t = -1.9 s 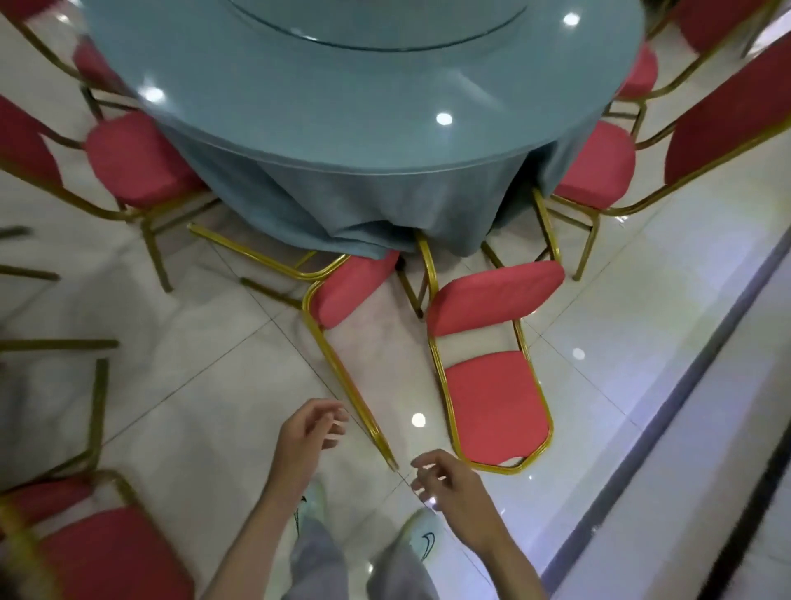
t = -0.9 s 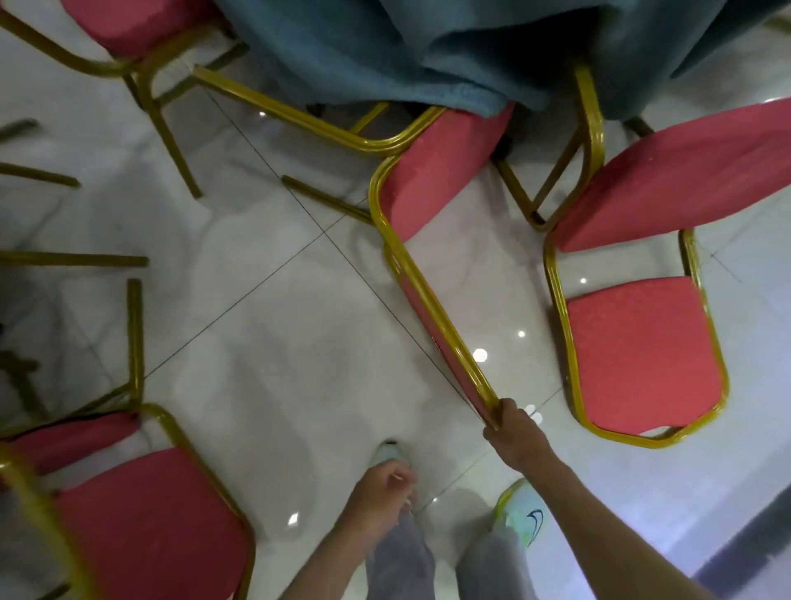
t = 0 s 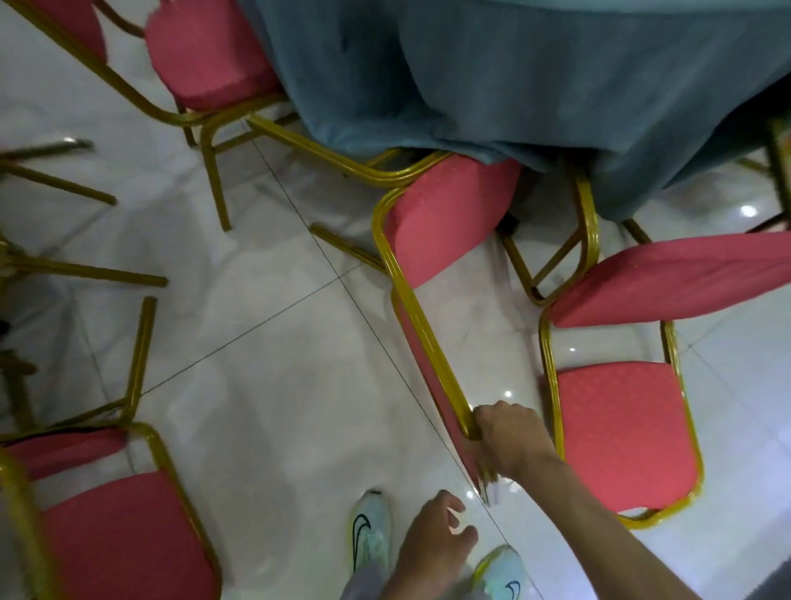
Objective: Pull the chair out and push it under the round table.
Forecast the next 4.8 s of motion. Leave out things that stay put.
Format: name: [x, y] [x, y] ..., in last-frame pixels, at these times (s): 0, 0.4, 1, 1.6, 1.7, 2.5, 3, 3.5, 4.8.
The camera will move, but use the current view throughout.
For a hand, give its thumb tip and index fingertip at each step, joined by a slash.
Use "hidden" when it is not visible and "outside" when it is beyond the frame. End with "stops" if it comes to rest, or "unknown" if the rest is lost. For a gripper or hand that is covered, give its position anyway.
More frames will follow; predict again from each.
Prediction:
red banquet chair with gold frame: [423, 254] [416, 248] [407, 230] [406, 219] [412, 214] [414, 240] [346, 263] [380, 249] [312, 278]
left hand: [476, 525]/[465, 511] [495, 475]/[465, 475] [464, 439]/[434, 443] [467, 380]/[445, 414] [492, 370]/[469, 409] unknown
right hand: [461, 427]/[481, 433] [432, 426]/[464, 430] [509, 421]/[492, 440] [468, 477]/[482, 477] [495, 473]/[509, 478] [729, 466]/outside [453, 467]/[514, 442] outside/[744, 474] outside

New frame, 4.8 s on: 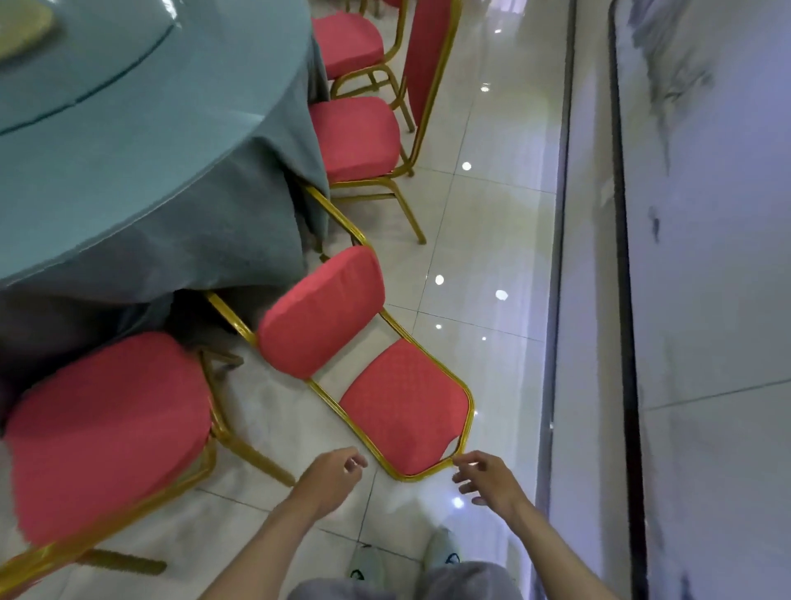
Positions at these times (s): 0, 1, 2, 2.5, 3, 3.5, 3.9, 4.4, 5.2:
red banquet chair with gold frame: [352, 346] [343, 337] [318, 310] [299, 294] [275, 296] [249, 267] [238, 241] [235, 243] [281, 218]
left hand: [356, 466]/[365, 469] [413, 433]/[411, 428] [397, 428]/[403, 414] [355, 399]/[376, 392] [316, 324]/[313, 351] [250, 242]/[252, 259] [173, 167]/[192, 192] [171, 144]/[194, 179] [385, 10]/[397, 7]
right hand: [462, 467]/[456, 470] [456, 452]/[460, 454] [455, 435]/[464, 436] [405, 404]/[419, 400] [350, 301]/[347, 319] [305, 219]/[301, 238] [275, 138]/[271, 156] [276, 69]/[269, 79] outside

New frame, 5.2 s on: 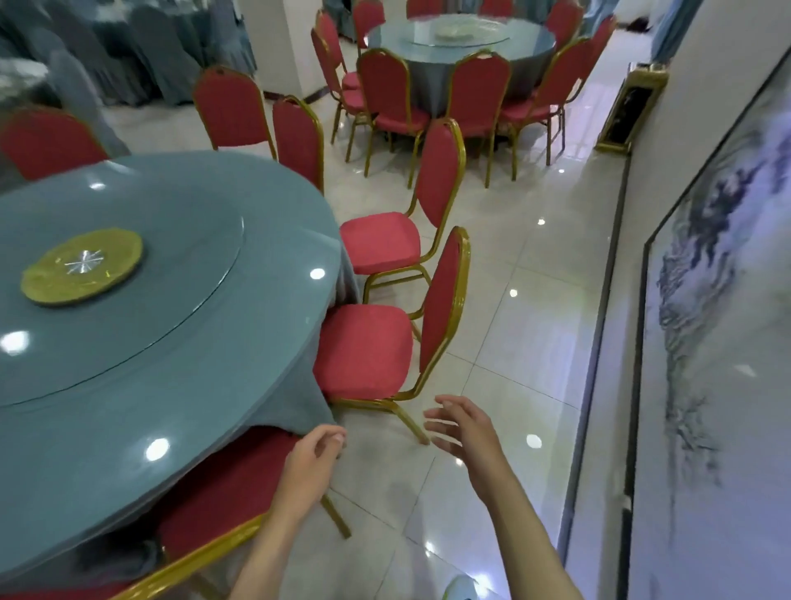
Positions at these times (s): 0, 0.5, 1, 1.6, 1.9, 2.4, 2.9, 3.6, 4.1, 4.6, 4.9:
red banquet chair with gold frame: [405, 223] [405, 223] [405, 223] [405, 223] [405, 223] [405, 223] [405, 223] [397, 219] [395, 225] [379, 235] [366, 237]
left hand: [337, 440]/[349, 440] [428, 348]/[442, 346] [450, 253]/[460, 251] [482, 195]/[488, 190] [495, 168]/[500, 165] [466, 137]/[472, 133] [444, 126]/[448, 121] [462, 144]/[449, 140] [453, 146]/[445, 144] [436, 156]/[424, 156] [419, 157]/[411, 155]
right hand: [447, 406]/[436, 403] [525, 345]/[512, 343] [496, 255]/[490, 257] [529, 177]/[521, 180] [541, 141]/[533, 144] [508, 115]/[504, 120] [458, 100]/[455, 101] [450, 122]/[439, 124] [433, 131]/[437, 124] [416, 134]/[414, 134] [399, 127]/[398, 133]

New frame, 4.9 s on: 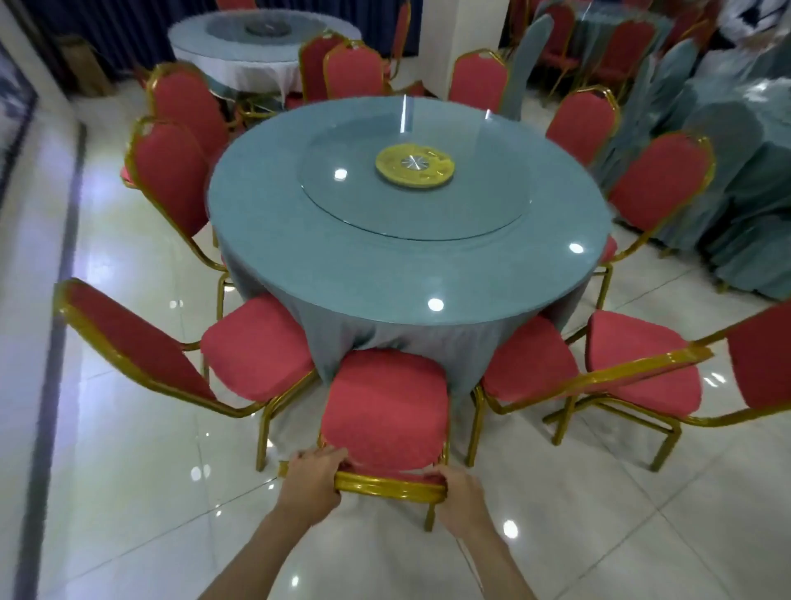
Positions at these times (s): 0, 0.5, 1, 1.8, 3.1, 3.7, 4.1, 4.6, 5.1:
red banquet chair with gold frame: [386, 427] [389, 426] [385, 429] [396, 420] [423, 423] stops
red banquet chair with gold frame: [550, 369] [550, 369] [550, 369] [550, 369] [550, 369] [550, 369] [550, 369] [567, 360] [565, 365]
left hand: [333, 496]/[346, 477] [341, 497]/[355, 471] [334, 492]/[360, 479] [366, 466]/[385, 459] [543, 466]/[559, 467] [671, 381]/[695, 380] [687, 337]/[691, 331] [664, 345]/[666, 343] [675, 344]/[663, 364]
right hand: [425, 496]/[415, 486] [449, 529]/[432, 479] [455, 509]/[435, 498] [482, 475]/[463, 460] [655, 491]/[645, 479] [740, 434]/[732, 425] [717, 347]/[720, 334] [699, 374]/[687, 352] [694, 379]/[674, 359]

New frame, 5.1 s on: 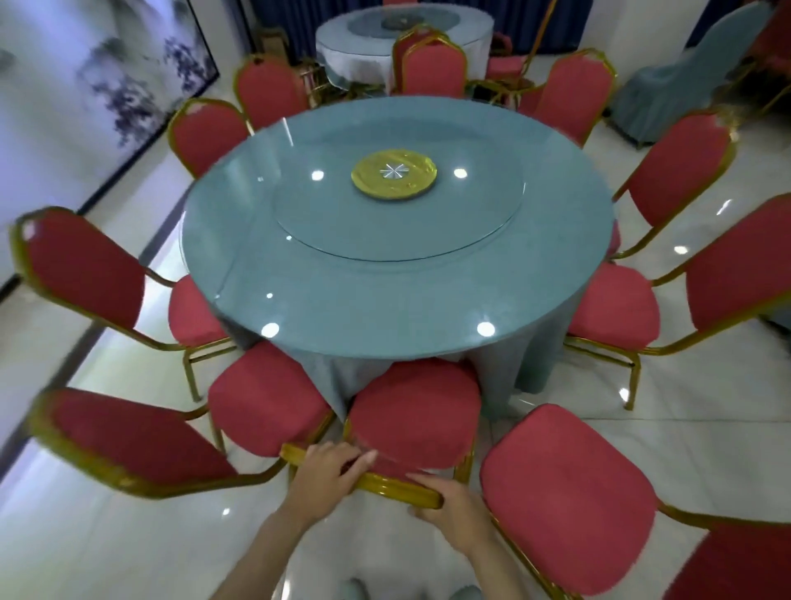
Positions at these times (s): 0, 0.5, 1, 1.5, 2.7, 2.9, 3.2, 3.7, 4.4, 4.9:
red banquet chair with gold frame: [405, 433] [407, 427] [398, 456] [403, 468] stops
red banquet chair with gold frame: [606, 520] [606, 520] [606, 520] [606, 520] [606, 520] [606, 520] [606, 520] [606, 520] [642, 529] [638, 533]
left hand: [372, 454]/[362, 471] [341, 491]/[371, 477] [337, 564]/[360, 550] [344, 580]/[372, 559] outside outside outside outside outside outside
right hand: [406, 514]/[404, 477] [407, 520]/[407, 490] [419, 590]/[409, 566] outside/[418, 577] outside outside outside outside outside outside

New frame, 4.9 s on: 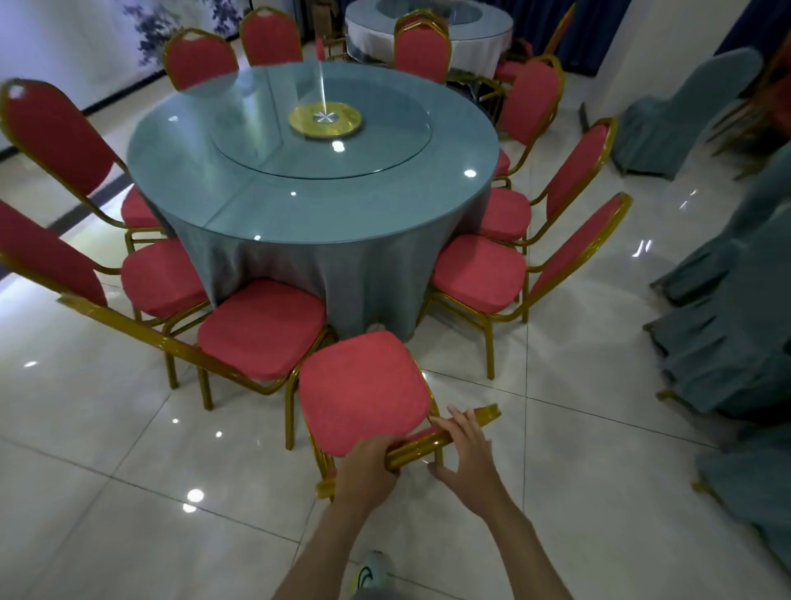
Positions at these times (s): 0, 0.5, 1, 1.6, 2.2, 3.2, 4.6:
red banquet chair with gold frame: [373, 408] [379, 405] [422, 377] [422, 359] [408, 338] [416, 339] [416, 339]
left hand: [398, 462]/[407, 442] [413, 447]/[426, 427] [462, 404]/[467, 402] [461, 374]/[478, 355] [441, 336]/[460, 318] [523, 289]/[518, 288] [578, 191]/[582, 186]
right hand: [426, 463]/[430, 418] [460, 429]/[457, 416] [512, 400]/[520, 392] [507, 363]/[504, 354] [488, 329]/[480, 319] [539, 289]/[532, 282] [622, 177]/[616, 177]

